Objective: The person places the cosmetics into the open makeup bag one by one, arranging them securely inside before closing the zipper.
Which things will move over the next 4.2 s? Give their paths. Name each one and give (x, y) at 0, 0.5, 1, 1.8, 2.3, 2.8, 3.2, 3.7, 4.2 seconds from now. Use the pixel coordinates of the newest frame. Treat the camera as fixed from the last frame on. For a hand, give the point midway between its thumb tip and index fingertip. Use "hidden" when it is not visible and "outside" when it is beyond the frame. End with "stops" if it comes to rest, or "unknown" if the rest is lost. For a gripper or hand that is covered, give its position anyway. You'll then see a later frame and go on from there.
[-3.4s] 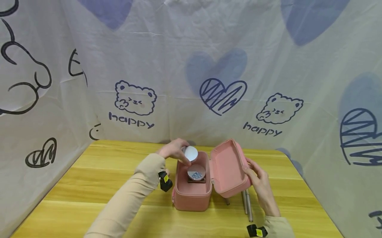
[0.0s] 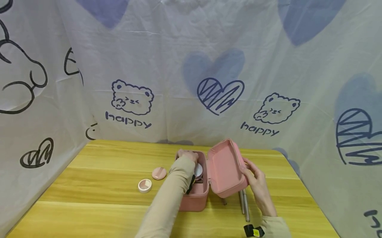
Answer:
left hand: (194, 160) (194, 162) (194, 157) (195, 155) (183, 150) (163, 154) (160, 164) (160, 170) (162, 171)

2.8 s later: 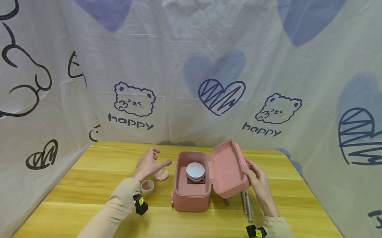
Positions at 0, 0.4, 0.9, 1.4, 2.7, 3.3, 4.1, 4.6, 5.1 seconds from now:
pink powder puff: (161, 175) (161, 175) (162, 174) (162, 174) (164, 163) (172, 152) (194, 159) (198, 164) (198, 167)
left hand: (165, 155) (162, 165) (163, 171) (164, 171) (165, 161) (173, 150) (192, 160) (195, 162) (196, 163)

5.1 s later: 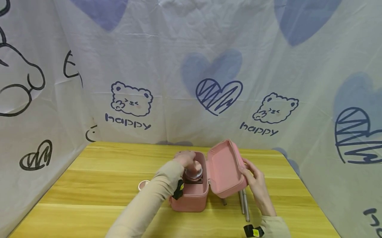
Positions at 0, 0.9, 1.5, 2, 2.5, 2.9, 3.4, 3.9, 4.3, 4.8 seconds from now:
small round concealer pot: (144, 185) (144, 185) (144, 185) (144, 185) (144, 185) (145, 186) (145, 186) (149, 180) (157, 169) (175, 162)
left hand: (194, 163) (180, 149) (162, 170) (150, 181) (149, 185) (148, 186) (147, 186) (151, 179) (159, 170) (175, 162)

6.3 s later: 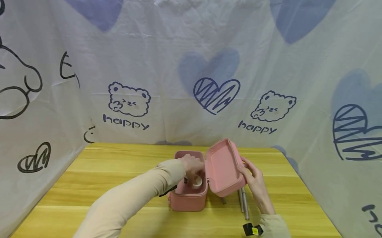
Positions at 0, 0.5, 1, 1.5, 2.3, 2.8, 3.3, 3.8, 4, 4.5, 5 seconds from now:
pink makeup bag: (203, 180) (203, 180) (203, 180) (202, 180) (202, 180) (202, 180) (200, 179) (197, 178) (197, 178) (194, 176) (193, 174)
small round concealer pot: (196, 182) (196, 185) (185, 184) stops
left hand: (196, 177) (194, 179) (195, 180) (185, 150) (179, 149) (176, 150) (172, 154) (168, 157) (166, 159) (164, 163) (164, 168)
right hand: (235, 158) (235, 158) (235, 159) (235, 158) (236, 158) (235, 157) (241, 156) (234, 170) (224, 177) (210, 178) (213, 174)

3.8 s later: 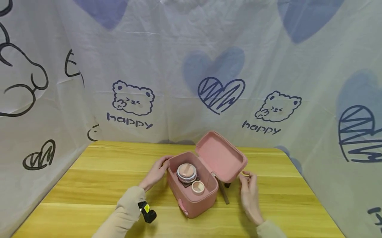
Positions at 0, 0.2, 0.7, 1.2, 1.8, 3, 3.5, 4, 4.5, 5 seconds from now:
pink makeup bag: (201, 178) (201, 177) (198, 176) (197, 174) (194, 172) (191, 174) (189, 175) (187, 176) (184, 176) (182, 176)
left hand: (171, 156) (170, 158) (168, 162) (168, 167) (170, 171) (167, 168) (168, 172) (170, 174) (174, 179) (166, 168)
right hand: (238, 170) (228, 177) (214, 178) (217, 174) (217, 171) (215, 167) (215, 173) (212, 170) (207, 170) (207, 169)

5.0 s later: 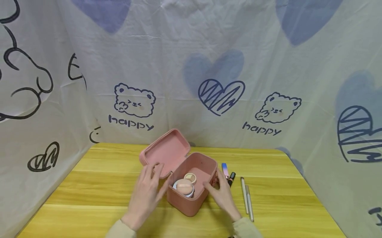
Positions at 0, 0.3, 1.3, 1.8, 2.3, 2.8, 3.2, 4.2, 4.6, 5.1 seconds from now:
left hand: (167, 169) (154, 156) (146, 157) (146, 163) (146, 166) stops
right hand: (207, 170) (208, 170) (207, 170) (206, 168) (207, 167) (211, 166) (219, 165) (214, 177) stops

